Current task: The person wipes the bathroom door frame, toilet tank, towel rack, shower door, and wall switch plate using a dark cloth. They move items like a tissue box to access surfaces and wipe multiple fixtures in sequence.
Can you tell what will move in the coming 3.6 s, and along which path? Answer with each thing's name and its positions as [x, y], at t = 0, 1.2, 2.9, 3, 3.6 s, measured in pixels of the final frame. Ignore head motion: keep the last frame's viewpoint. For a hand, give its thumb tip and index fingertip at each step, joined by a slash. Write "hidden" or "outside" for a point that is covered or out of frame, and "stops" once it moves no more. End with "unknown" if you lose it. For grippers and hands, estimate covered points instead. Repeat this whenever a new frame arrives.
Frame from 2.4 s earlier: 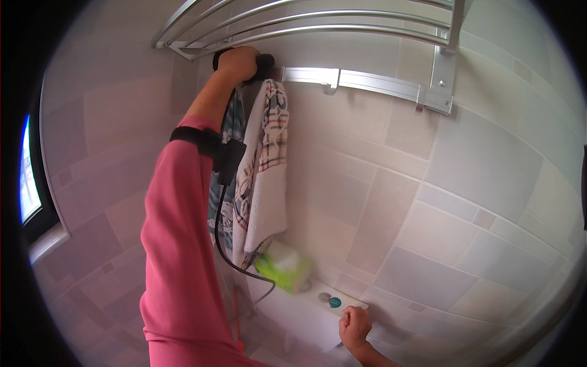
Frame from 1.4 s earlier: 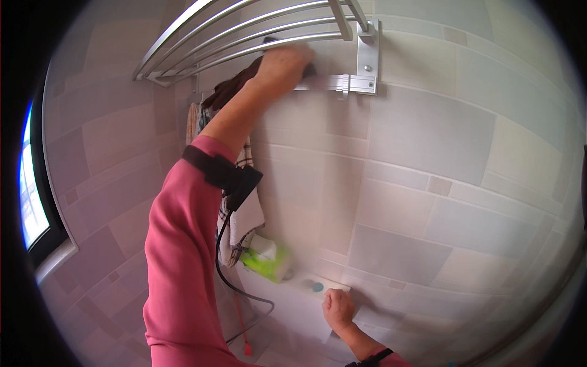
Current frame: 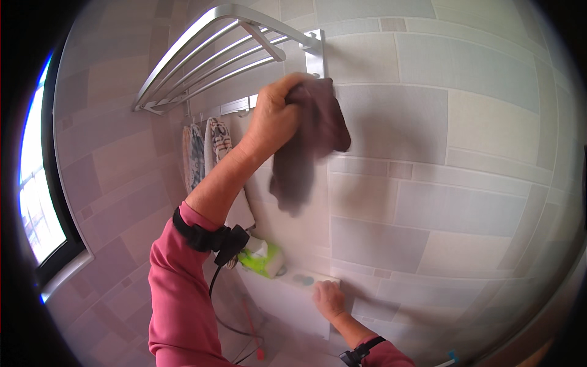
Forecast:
dark brown cloth: [310, 133] [335, 55] hidden hidden hidden
left hand: [304, 104]/[316, 85] [319, 37]/[319, 35] unknown
right hand: [317, 290]/[319, 290] [319, 290]/[318, 287] outside/[535, 346] unknown

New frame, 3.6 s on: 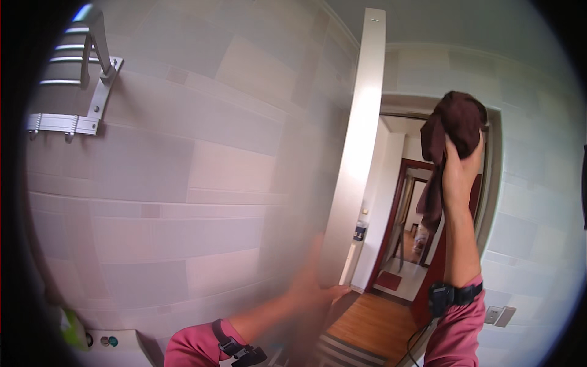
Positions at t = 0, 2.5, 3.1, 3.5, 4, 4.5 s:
dark brown cloth: [451, 128] hidden [363, 362] [370, 334] outside [353, 349]
frosted glass door: [353, 183] [365, 305] [364, 305] [365, 306] [363, 303] [362, 301]
left hand: [346, 288]/[316, 233] [348, 351]/[354, 339] [351, 343]/[358, 333] [355, 341]/[356, 336] stops

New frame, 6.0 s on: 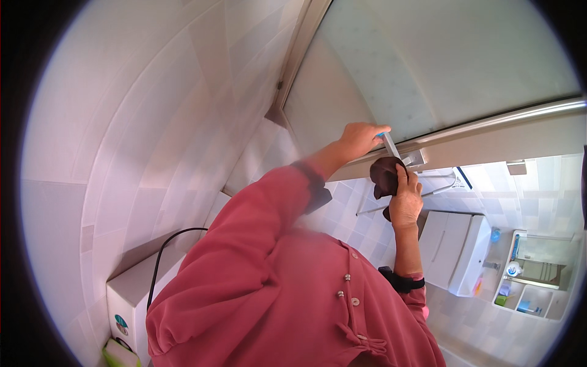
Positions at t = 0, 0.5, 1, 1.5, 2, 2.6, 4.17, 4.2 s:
dark brown cloth: [384, 176] [401, 154] [384, 170] [536, 97] [425, 148] hidden [474, 141] [474, 144]
frosted glass door: [399, 78] [408, 67] [419, 66] [406, 57] [425, 44] [465, 11] [456, 15] [457, 16]
left hand: [382, 140]/[388, 130] [381, 141]/[386, 128] [374, 139]/[385, 129] [375, 142]/[382, 129] [375, 139]/[383, 128] [380, 153]/[384, 152] stops
right hand: [400, 190]/[398, 166] [416, 177]/[416, 150] [402, 189]/[393, 168] [538, 133]/[544, 106] [435, 163]/[431, 150] unknown

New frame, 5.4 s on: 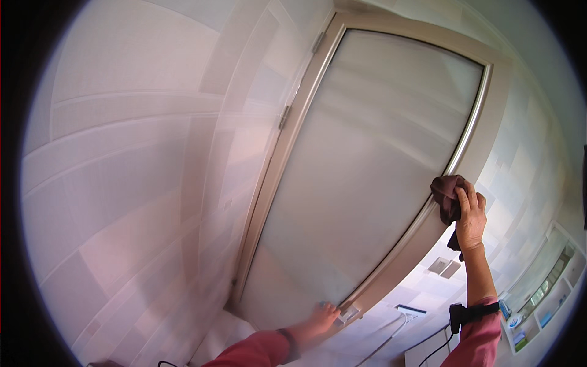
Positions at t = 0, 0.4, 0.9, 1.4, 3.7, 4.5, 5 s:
dark brown cloth: [447, 197] [385, 294] [360, 352] outside [307, 309] [375, 297] [410, 294]
frosted glass door: [353, 179] [331, 213] [283, 265] [249, 259] [325, 250] stops
left hand: [332, 318]/[335, 313] [317, 323]/[321, 318] [283, 338]/[289, 316] [266, 334]/[249, 316] unknown
right hand: [464, 210]/[459, 191] [402, 298]/[394, 290] [372, 360]/[370, 346] outside/[349, 365] [313, 313]/[308, 306] [379, 311]/[390, 296] [418, 308]/[422, 304]

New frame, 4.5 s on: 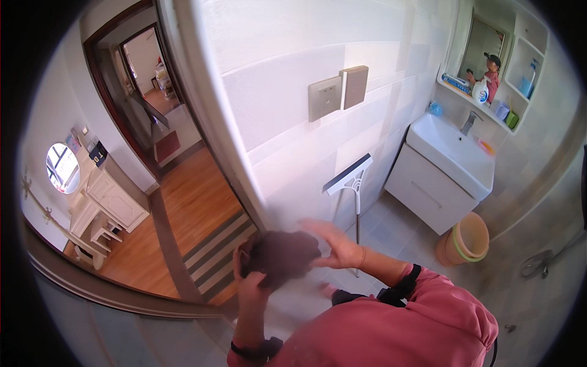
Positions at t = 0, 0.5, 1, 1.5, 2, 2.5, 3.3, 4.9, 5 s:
dark brown cloth: [280, 255] [330, 186] [365, 136] [341, 122] [352, 122] [354, 109] [358, 102] [324, 135] [326, 134]
left hand: [264, 273]/[248, 241] [323, 203]/[309, 170] [355, 165]/[343, 139] [335, 157]/[324, 133] [342, 152]/[341, 126] [348, 140]/[343, 111] [352, 136]/[350, 107] [326, 170]/[319, 142] [325, 169]/[320, 141]
right hand: [310, 260]/[299, 229] [363, 183]/[364, 171] [381, 107]/[388, 103] [342, 113]/[354, 88] [361, 103]/[364, 85] [359, 78]/[355, 64] [366, 75]/[365, 60] [319, 93]/[315, 82] [322, 90]/[319, 78]

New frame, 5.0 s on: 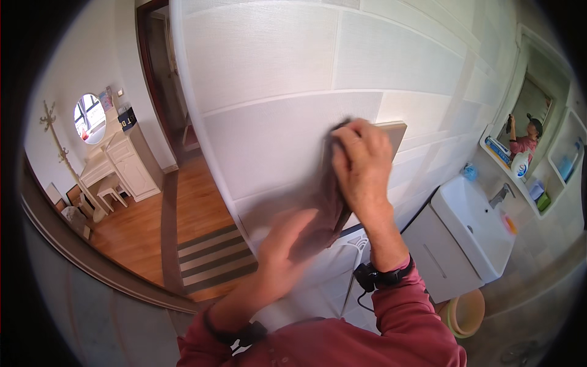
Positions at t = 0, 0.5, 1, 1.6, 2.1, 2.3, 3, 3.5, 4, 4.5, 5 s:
dark brown cloth: [327, 204] [316, 233] [329, 202] [328, 200] [295, 228] [315, 224] [285, 234] [270, 250] [269, 251] [275, 266] [272, 264]
left hand: [317, 241]/[316, 213] [310, 261]/[314, 238] [318, 236]/[318, 209] [309, 238]/[311, 210] [287, 261]/[288, 237] [301, 255]/[308, 231] [274, 272]/[274, 248] [260, 286]/[255, 262] [265, 283]/[260, 260] [270, 291]/[268, 267] [278, 290]/[269, 269]
right hand: [341, 144]/[339, 130] [321, 205]/[313, 193] [354, 159]/[358, 149] [352, 161]/[356, 154] [306, 190]/[303, 181] [332, 186]/[336, 182] [295, 195]/[298, 189] [281, 207]/[278, 199] [278, 210]/[276, 204] [270, 235]/[267, 229] [271, 233]/[267, 229]

